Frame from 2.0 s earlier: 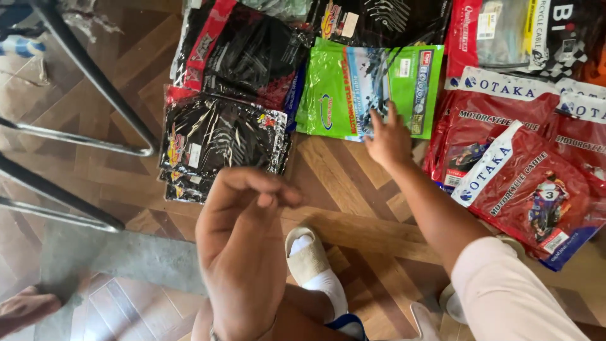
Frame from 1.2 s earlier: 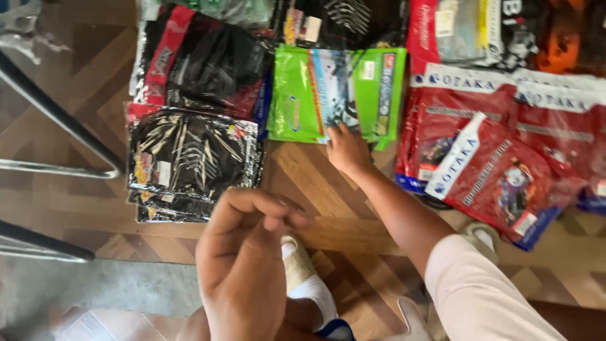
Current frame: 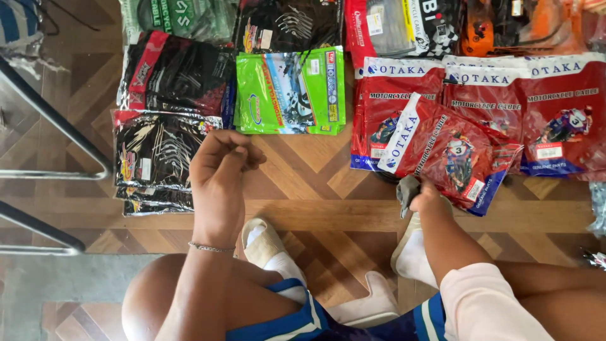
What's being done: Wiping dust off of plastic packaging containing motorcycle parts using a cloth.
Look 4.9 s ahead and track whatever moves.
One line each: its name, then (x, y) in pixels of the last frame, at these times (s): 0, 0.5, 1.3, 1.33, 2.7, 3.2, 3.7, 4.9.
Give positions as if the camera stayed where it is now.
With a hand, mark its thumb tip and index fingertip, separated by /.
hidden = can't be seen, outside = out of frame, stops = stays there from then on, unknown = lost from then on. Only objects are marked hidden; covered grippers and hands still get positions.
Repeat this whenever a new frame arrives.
grey cloth: (407, 192) (437, 171) (367, 223) (369, 225) (371, 224) (224, 243) (423, 178) (464, 163)
red Otaka cable packet: (443, 152) (450, 141) (345, 152) (348, 154) (191, 178) (374, 240) (264, 205) (262, 183)
left hand: (238, 149)/(243, 143) (248, 157)/(254, 152) (283, 188)/(268, 143) (282, 185)/(272, 146) (176, 226)/(196, 173) (274, 233)/(290, 201) (210, 218)/(222, 180) (261, 209)/(252, 164)
right hand: (421, 171)/(411, 174) (455, 150)/(447, 152) (364, 183)/(359, 194) (365, 185)/(359, 196) (390, 221)/(386, 170) (245, 242)/(223, 174) (423, 166)/(414, 151) (455, 160)/(467, 119)

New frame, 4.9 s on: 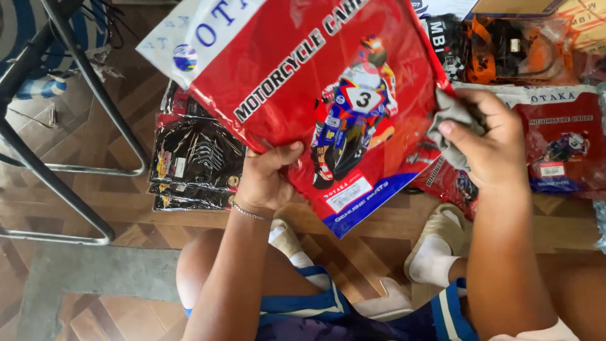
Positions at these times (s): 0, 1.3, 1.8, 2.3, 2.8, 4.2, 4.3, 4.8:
grey cloth: (452, 128) (436, 122) (366, 159) (422, 161) (414, 178) (405, 210) (413, 218) (415, 206)
red Otaka cable packet: (317, 90) (376, 162) (320, 137) (283, 106) (327, 92) (306, 170) stops
left hand: (296, 148)/(293, 114) (341, 152)/(354, 150) (299, 123)/(314, 114) (246, 108)/(263, 97) (285, 125)/(293, 102) (239, 105)/(243, 94) (242, 105)/(246, 94) (259, 106)/(263, 98)
right hand: (445, 125)/(453, 94) (431, 118)/(439, 90) (368, 163)/(356, 130) (413, 154)/(399, 142) (407, 138)/(399, 105) (402, 193)/(399, 197) (411, 200)/(409, 203) (422, 193)/(417, 191)

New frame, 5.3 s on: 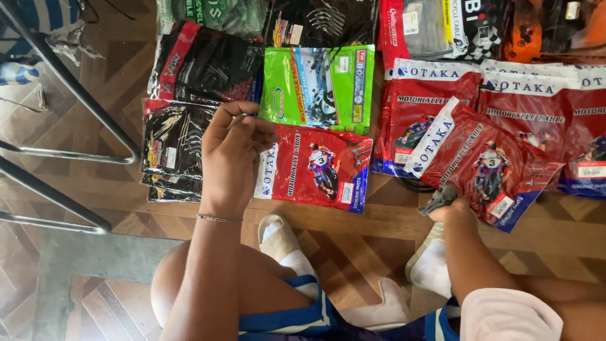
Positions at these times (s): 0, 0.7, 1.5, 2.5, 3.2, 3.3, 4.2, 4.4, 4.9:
grey cloth: (439, 199) (427, 170) (418, 336) (452, 165) (379, 173) (389, 170) (378, 201) (373, 186) (365, 196)
red Otaka cable packet: (481, 166) (489, 198) (241, 146) (394, 293) (267, 122) (274, 126) (322, 165) stops
left hand: (245, 118)/(252, 108) (359, 204)/(358, 168) (155, 194)/(212, 144) (365, 229)/(382, 210) (236, 167)/(258, 144) (237, 169)/(250, 143) (201, 161)/(194, 144) (220, 166)/(218, 150) (319, 138)/(324, 118)
right hand: (454, 188)/(447, 185) (458, 142)/(444, 146) outside/(413, 239) (472, 148)/(466, 119) (386, 161)/(377, 146) (393, 164)/(386, 140) (372, 205)/(377, 189) (365, 199)/(377, 181) (363, 196)/(369, 184)

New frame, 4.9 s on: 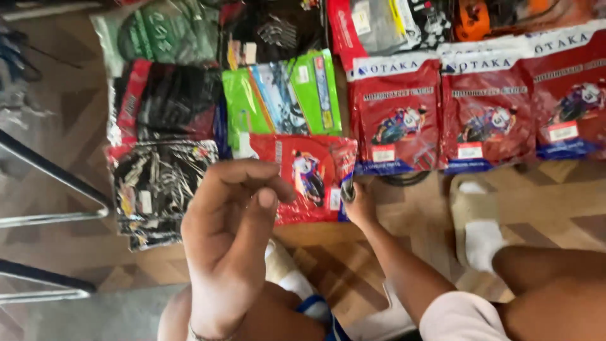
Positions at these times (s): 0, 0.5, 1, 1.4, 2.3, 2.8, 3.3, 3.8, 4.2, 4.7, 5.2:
grey cloth: (348, 190) (383, 177) (387, 176) (393, 178) (377, 165) (376, 161) (374, 159) (377, 157) (377, 160) (375, 160) (372, 154)
stack of red Otaka cable packets: (395, 116) (395, 116) (395, 116) (395, 116) (395, 116) (373, 88) (383, 83) (375, 79) (377, 80) (374, 83) (374, 86)
left hand: (266, 188)/(267, 164) (276, 177)/(282, 160) (301, 211)/(311, 197) (323, 262)/(332, 268) (371, 222)/(373, 221) (271, 213)/(277, 209) (275, 243)/(275, 244) (321, 218)/(329, 210) (322, 218)/(323, 214) (340, 267)/(339, 247) (367, 274)/(369, 270)
right hand: (346, 190)/(350, 177) (381, 187)/(390, 168) (386, 177)/(391, 165) (395, 164)/(389, 162) (381, 148)/(380, 152) (380, 149)/(381, 151) (382, 143)/(377, 145) (388, 145)/(382, 146) (380, 146)/(378, 149) (384, 143)/(380, 149) (378, 133)/(376, 141)

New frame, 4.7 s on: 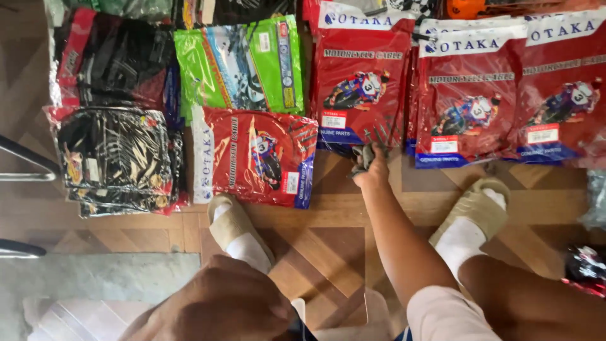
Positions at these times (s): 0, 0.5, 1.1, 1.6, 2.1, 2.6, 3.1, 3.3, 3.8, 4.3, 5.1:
grey cloth: (363, 159) (359, 153) (454, 160) outside outside outside outside outside outside outside outside
stack of red Otaka cable packets: (361, 81) (365, 105) outside hidden hidden outside hidden hidden outside hidden hidden
left hand: (269, 337)/(268, 317) outside outside outside/(343, 323) outside outside outside outside outside outside outside
right hand: (374, 142)/(369, 148) (367, 131)/(365, 139) (455, 134)/(457, 139) unknown

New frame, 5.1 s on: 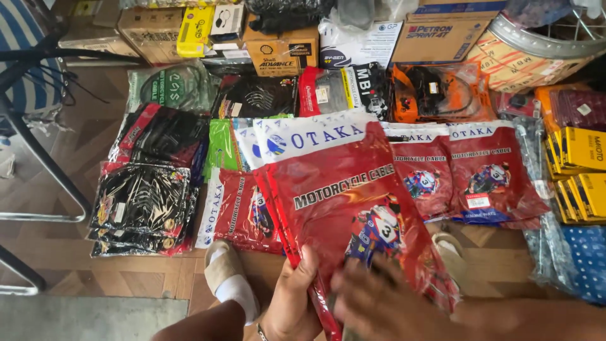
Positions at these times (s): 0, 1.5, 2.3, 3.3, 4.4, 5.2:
grey cloth: (379, 279) (539, 138) (455, 132) (339, 291) (379, 243) (447, 179)
stack of red Otaka cable packets: (350, 223) (192, 139) (198, 159) (333, 188) (331, 170) (351, 193)
red Otaka packet with protruding cable: hidden (444, 130) (376, 138) hidden hidden hidden
left hand: (307, 248)/(327, 234) (182, 174)/(184, 169) (176, 188)/(177, 173) (277, 219)/(310, 209) (292, 215)/(313, 200) (289, 217)/(314, 203)
right hand: (359, 339)/(342, 303) (488, 154)/(491, 129) (429, 146)/(435, 127) outside/(313, 287) (378, 262)/(369, 214) (448, 176)/(447, 157)

